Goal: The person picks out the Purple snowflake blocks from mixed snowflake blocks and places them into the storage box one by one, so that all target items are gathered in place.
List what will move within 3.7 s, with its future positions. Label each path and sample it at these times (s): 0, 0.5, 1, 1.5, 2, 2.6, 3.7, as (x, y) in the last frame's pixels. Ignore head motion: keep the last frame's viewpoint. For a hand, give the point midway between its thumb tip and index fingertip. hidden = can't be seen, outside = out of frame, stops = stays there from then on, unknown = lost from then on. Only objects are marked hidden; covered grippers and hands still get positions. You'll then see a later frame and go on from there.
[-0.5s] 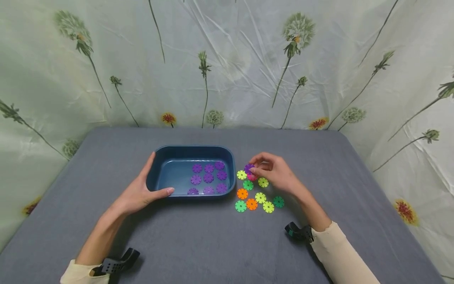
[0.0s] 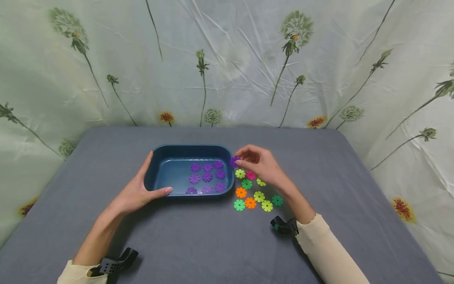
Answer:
purple snowflake block: (235, 162) (219, 162) (205, 163) (195, 164) (190, 167) (185, 172) (182, 175)
right hand: (234, 161) (218, 162) (203, 162) (194, 163) (188, 167) (183, 170) (194, 166)

